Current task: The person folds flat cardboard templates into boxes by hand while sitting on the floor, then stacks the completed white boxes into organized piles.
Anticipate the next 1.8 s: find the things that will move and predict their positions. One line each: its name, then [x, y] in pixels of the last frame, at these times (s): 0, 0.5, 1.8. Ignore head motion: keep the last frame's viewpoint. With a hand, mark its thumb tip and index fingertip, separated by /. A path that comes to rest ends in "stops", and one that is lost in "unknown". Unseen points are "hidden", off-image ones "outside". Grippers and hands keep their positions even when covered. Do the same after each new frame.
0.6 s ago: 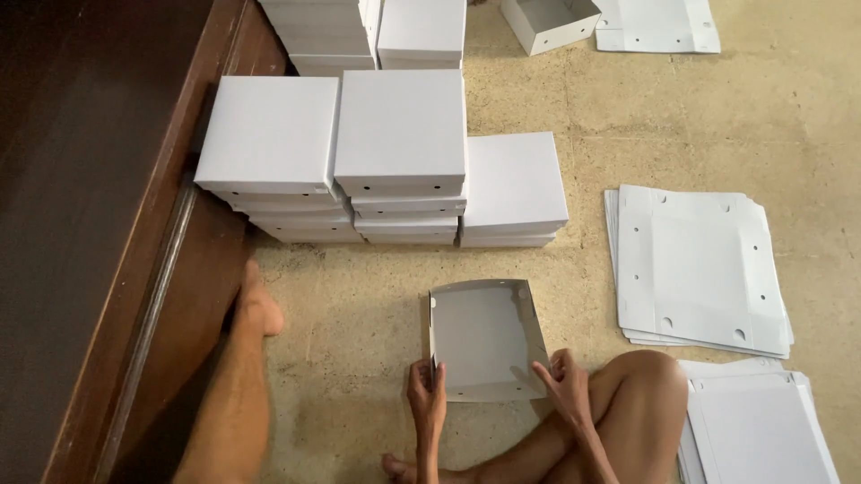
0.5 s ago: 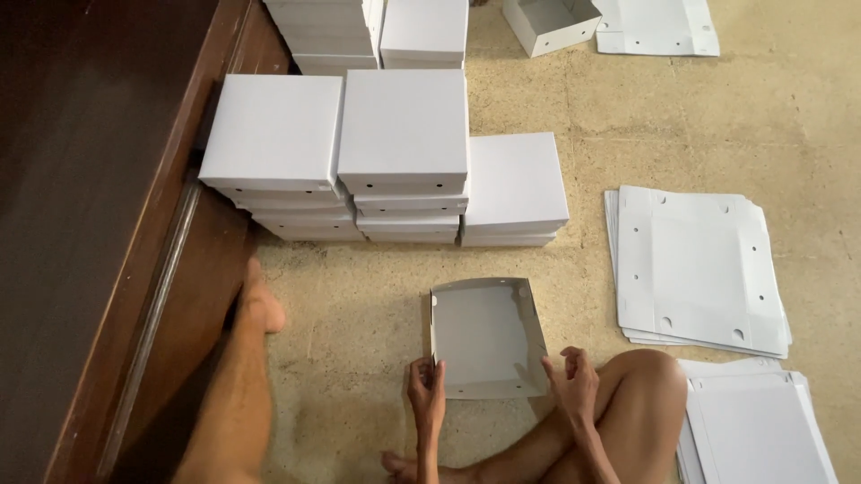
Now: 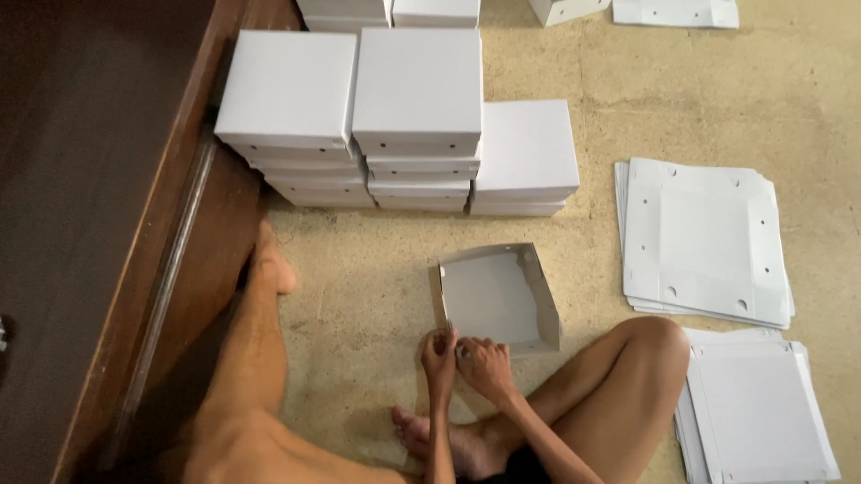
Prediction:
right hand: [464, 361]/[460, 345] [466, 344]/[466, 337] [465, 342]/[468, 339]

